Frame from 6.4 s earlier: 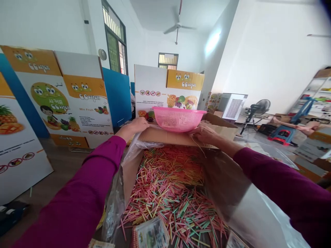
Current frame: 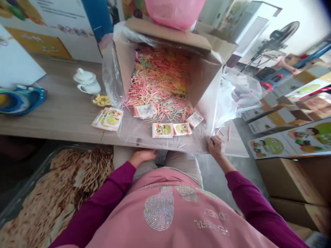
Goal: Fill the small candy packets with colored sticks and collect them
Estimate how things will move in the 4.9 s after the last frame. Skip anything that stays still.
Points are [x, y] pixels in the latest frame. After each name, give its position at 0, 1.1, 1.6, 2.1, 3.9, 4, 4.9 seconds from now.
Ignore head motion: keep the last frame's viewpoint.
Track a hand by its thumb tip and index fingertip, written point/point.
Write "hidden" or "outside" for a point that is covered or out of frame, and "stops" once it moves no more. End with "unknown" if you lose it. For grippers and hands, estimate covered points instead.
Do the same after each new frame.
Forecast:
right hand: [211, 141]/[209, 144] [211, 140]/[210, 141] [194, 117]/[190, 118] [176, 99]/[172, 100] [167, 79]/[167, 83] [167, 81]/[164, 87] [159, 87]/[162, 82]

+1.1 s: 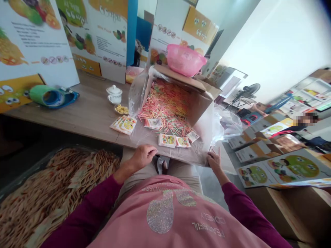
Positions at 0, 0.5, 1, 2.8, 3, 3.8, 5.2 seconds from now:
small fruit-print candy packet: [154, 123] [154, 123] [154, 123] [155, 122] [156, 122] [158, 119] [168, 117]
left hand: [155, 151]/[156, 155] [158, 128]/[158, 128] [153, 125]/[153, 127] [153, 123]/[154, 126] [154, 124]/[155, 126] [155, 118]/[155, 119] [173, 119]/[172, 120]
right hand: [207, 154]/[206, 155] [195, 132]/[191, 133] [180, 117]/[176, 118] [174, 103]/[173, 105] [175, 104]/[171, 108] [168, 107]/[170, 104] [175, 106]/[166, 105]

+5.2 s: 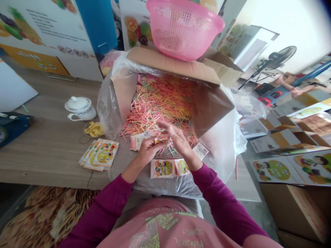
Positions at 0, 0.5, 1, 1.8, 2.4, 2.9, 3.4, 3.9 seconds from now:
small fruit-print candy packet: [159, 140] [153, 146] [111, 156] [108, 160] stops
small fruit-print candy packet: [141, 141] [141, 141] [141, 141] [146, 139] [145, 138] [147, 139] [158, 138] [159, 139]
bunch of colored candy sticks: [167, 136] [153, 144] hidden hidden hidden hidden hidden hidden
bunch of colored candy sticks: hidden hidden hidden hidden [181, 115] [182, 115] [175, 125] [172, 131]
left hand: [168, 144]/[167, 141] [158, 149]/[156, 151] [109, 156]/[116, 146] [144, 147]/[147, 148] [143, 145]/[146, 144] [142, 141]/[142, 144] [162, 143]/[157, 145] [163, 144]/[159, 146]
right hand: [166, 131]/[153, 126] [152, 139]/[145, 139] [178, 133]/[174, 131] unknown

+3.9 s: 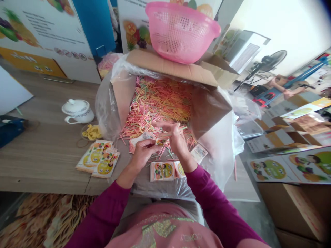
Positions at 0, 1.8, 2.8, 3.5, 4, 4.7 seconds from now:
small fruit-print candy packet: [159, 141] [108, 161] stops
small fruit-print candy packet: [137, 143] [144, 140] [144, 140] [146, 142] [147, 142] [160, 136]
bunch of colored candy sticks: hidden [171, 126] [172, 117] [181, 126] [180, 125] [174, 124]
left hand: [163, 147]/[159, 148] [145, 150]/[147, 150] [144, 148]/[145, 148] [142, 143]/[143, 147] [142, 143]/[144, 146] [163, 139]/[158, 138]
right hand: [178, 120]/[156, 124] [168, 126]/[168, 123] [167, 116]/[169, 122] [172, 120]/[167, 126] [174, 121]/[167, 120] [178, 112]/[159, 119]

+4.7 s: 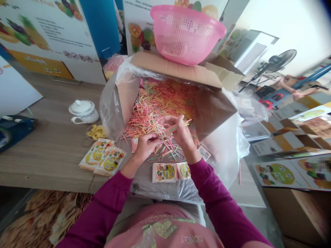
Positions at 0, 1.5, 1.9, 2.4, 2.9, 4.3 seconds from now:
small fruit-print candy packet: [162, 138] [109, 161] stops
left hand: [165, 140]/[161, 140] [147, 151]/[148, 147] [149, 150]/[150, 149] [147, 149]/[149, 148] stops
right hand: [181, 114]/[161, 120] [173, 133]/[171, 129] [173, 130]/[170, 126] [186, 139]/[181, 129] [185, 137]/[181, 134] [171, 128]/[168, 131]

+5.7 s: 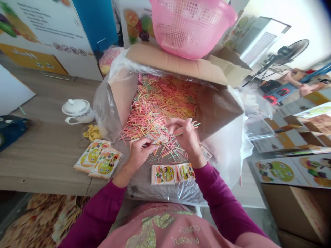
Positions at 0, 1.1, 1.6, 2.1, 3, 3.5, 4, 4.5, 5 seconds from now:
small fruit-print candy packet: [157, 141] [129, 164] [98, 166] [105, 164] stops
small fruit-print candy packet: hidden [144, 146] [144, 146] [144, 142] [145, 140] [145, 141] [148, 142] [158, 138] [157, 141]
bunch of colored candy sticks: hidden hidden hidden [182, 124] [187, 120] [180, 131] [180, 127] [183, 128] [179, 132]
left hand: [158, 145]/[154, 146] [133, 161]/[136, 163] [130, 153]/[129, 143] [144, 151]/[148, 150] [149, 148]/[150, 150] [146, 147]/[148, 150] [144, 146]/[146, 149] [157, 141]/[155, 142] [157, 145]/[156, 145]
right hand: [189, 116]/[166, 122] [177, 132]/[177, 130] [186, 135]/[181, 130] [182, 127]/[180, 123] [178, 116]/[180, 123] [174, 128]/[173, 132] [178, 119]/[171, 129] [187, 112]/[171, 116] [185, 118]/[169, 121]

